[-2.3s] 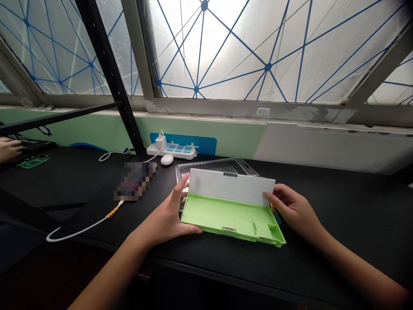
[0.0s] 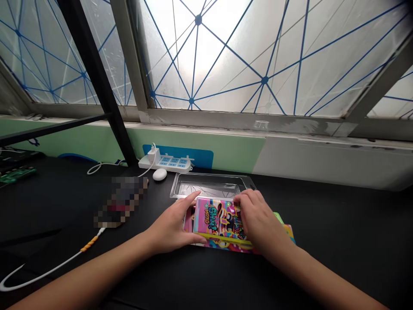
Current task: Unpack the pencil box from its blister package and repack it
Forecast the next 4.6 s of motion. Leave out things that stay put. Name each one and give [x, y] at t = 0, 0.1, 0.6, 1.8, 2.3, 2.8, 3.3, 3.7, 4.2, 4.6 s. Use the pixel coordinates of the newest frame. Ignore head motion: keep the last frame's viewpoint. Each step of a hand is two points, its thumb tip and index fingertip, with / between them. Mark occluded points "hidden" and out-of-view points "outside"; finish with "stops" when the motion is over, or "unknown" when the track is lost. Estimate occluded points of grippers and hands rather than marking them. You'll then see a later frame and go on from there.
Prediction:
green cartoon pencil box: [236, 220] [236, 224] [247, 232] [237, 221] [210, 180] [208, 186] [211, 183] [211, 183] [210, 192] [209, 192]
clear plastic blister shell: [214, 187] [214, 187] [214, 187] [214, 187] [214, 187] [214, 187] [214, 187] [214, 187] [211, 193] [209, 195]
colorful printed backing card: [234, 228] [234, 228] [234, 228] [234, 228] [234, 228] [234, 228] [223, 214] [235, 232] [277, 217] [280, 215]
left hand: [203, 241]/[200, 191] [203, 239]/[203, 197] [198, 228]/[202, 209] [193, 232]/[193, 193] [194, 186]/[188, 168] [193, 191]/[190, 177] [189, 190]/[198, 180] [181, 189]/[194, 179] [182, 197]/[195, 190] [204, 211]/[207, 188]
right hand: [243, 205]/[233, 205] [245, 206]/[234, 203] outside/[253, 276] [264, 241]/[246, 200] [229, 192]/[222, 172] [227, 199]/[223, 184] [212, 246]/[209, 210] [220, 221]/[226, 218] [256, 197]/[271, 206] [256, 196]/[269, 204]

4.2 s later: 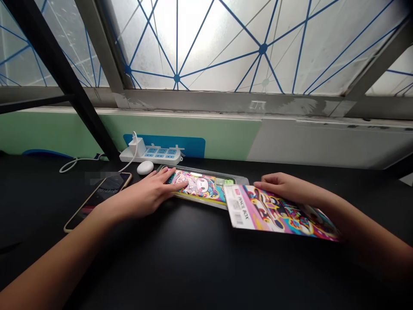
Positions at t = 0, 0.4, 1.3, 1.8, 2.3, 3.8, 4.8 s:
green cartoon pencil box: [201, 188] [200, 188] [206, 190] [207, 202] [199, 200] hidden [215, 212]
clear plastic blister shell: [203, 188] [201, 190] [207, 192] [207, 203] [198, 201] hidden [217, 215]
colorful printed backing card: [281, 212] [281, 208] [281, 199] [272, 213] [277, 212] [219, 207] [216, 221]
left hand: [171, 193]/[185, 184] [196, 206]/[199, 181] [190, 208]/[199, 185] [208, 221]/[215, 189] [158, 161]/[176, 161] [176, 174]/[175, 169] [181, 224]/[199, 195]
right hand: [253, 187]/[268, 195] [252, 186]/[266, 193] [256, 176]/[269, 185] [241, 184]/[251, 192] [249, 199]/[250, 192] [233, 194]/[243, 190] [241, 228]/[229, 213]

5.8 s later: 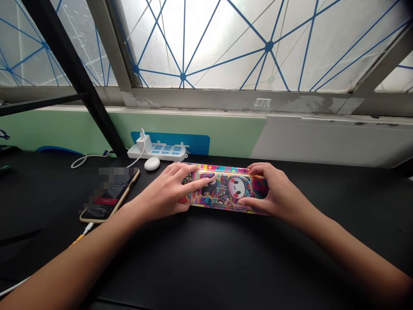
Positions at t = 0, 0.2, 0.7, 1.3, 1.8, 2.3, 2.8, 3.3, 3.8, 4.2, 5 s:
green cartoon pencil box: [223, 190] [225, 193] [220, 184] hidden hidden hidden [215, 182] [211, 181] [207, 180] stops
clear plastic blister shell: [225, 189] [227, 193] [222, 184] hidden hidden hidden [216, 184] [220, 179] stops
colorful printed backing card: [225, 186] [226, 189] [219, 177] [221, 190] [224, 191] [224, 189] [240, 184] [242, 183] [244, 182] [249, 182] [255, 181]
left hand: [186, 194]/[210, 181] [197, 199]/[208, 171] [195, 184]/[192, 166] [198, 193]/[192, 191] [174, 179]/[177, 170] [179, 171]/[178, 167] [174, 169]/[173, 166] [198, 190]/[196, 175] [186, 189]/[192, 172] [182, 185]/[187, 169] [197, 189]/[202, 174]
right hand: [241, 198]/[250, 176] [242, 193]/[249, 176] [247, 193]/[246, 175] [233, 209]/[229, 195] [264, 185]/[262, 180] [267, 184]/[259, 174] [276, 177]/[273, 174] [254, 195]/[233, 180] [266, 194]/[242, 181] [274, 191]/[253, 179] [262, 192]/[239, 176]

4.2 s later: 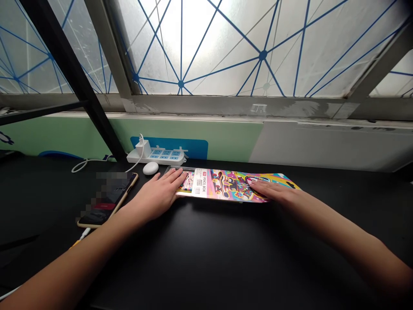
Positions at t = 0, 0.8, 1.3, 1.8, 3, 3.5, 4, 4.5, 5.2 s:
colorful printed backing card: [247, 186] [253, 186] [268, 188] [313, 181] [215, 226] [214, 220] stops
left hand: [179, 190]/[185, 174] [194, 194]/[199, 179] [190, 193]/[198, 178] [188, 192]/[197, 178] [197, 186]/[205, 181] [197, 186]/[205, 180] [196, 186]/[205, 179] [196, 185]/[206, 179] [198, 184]/[199, 169]
right hand: [272, 196]/[250, 184] [259, 196]/[237, 181] [263, 195]/[238, 180] [302, 189]/[269, 174] [187, 261]/[182, 217] [184, 244]/[184, 212] [189, 236]/[187, 226] [229, 185]/[231, 175] [229, 193]/[232, 174]

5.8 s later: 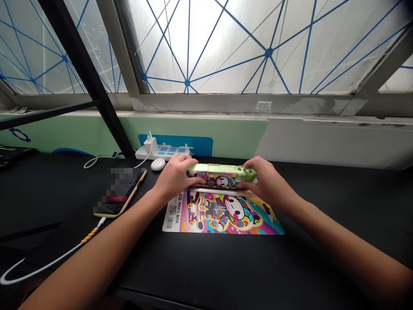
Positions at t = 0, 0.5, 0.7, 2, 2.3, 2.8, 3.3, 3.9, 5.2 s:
green cartoon pencil box: [221, 176] [221, 222] [215, 225] [225, 226] [226, 221] [229, 222] [228, 219] [221, 218] [219, 210]
left hand: [203, 179]/[198, 164] [181, 225]/[196, 212] [182, 241]/[188, 210] [178, 245]/[175, 185] [182, 242]/[180, 194] [180, 231]/[186, 209] [181, 234]/[184, 198] [180, 236]/[178, 190] [180, 230]/[180, 193]
right hand: [239, 183]/[242, 172] [270, 236]/[255, 227] [270, 241]/[251, 233] [263, 194]/[262, 188] [285, 217]/[266, 195] [265, 229]/[263, 208] [258, 210]/[256, 206] [215, 215]/[212, 202] [268, 268]/[249, 212]

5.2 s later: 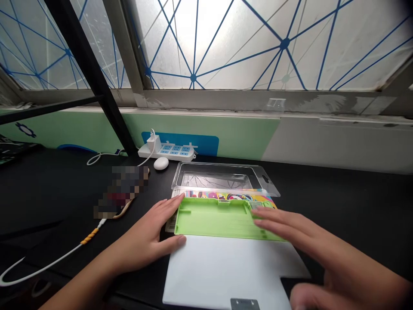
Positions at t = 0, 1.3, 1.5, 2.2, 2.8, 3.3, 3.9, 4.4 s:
green cartoon pencil box: [229, 220] [230, 176] [223, 169] [223, 177] [215, 173] [215, 173] [215, 173] [212, 184]
colorful printed backing card: [226, 208] [226, 208] [226, 208] [226, 208] [229, 217] [245, 231] [270, 232] [292, 209]
left hand: [184, 237]/[184, 196] [198, 183]/[188, 159] [198, 174]/[193, 157] [204, 187]/[200, 170] [200, 181]/[205, 169] [198, 184]/[204, 169] [196, 181]/[206, 171] [202, 203]/[211, 181]
right hand: [283, 286]/[261, 221] [267, 195]/[265, 166] [253, 184]/[253, 165] [249, 196]/[244, 192] [228, 269]/[210, 215] [230, 209]/[233, 204] [247, 198]/[261, 203] [267, 183]/[270, 187]

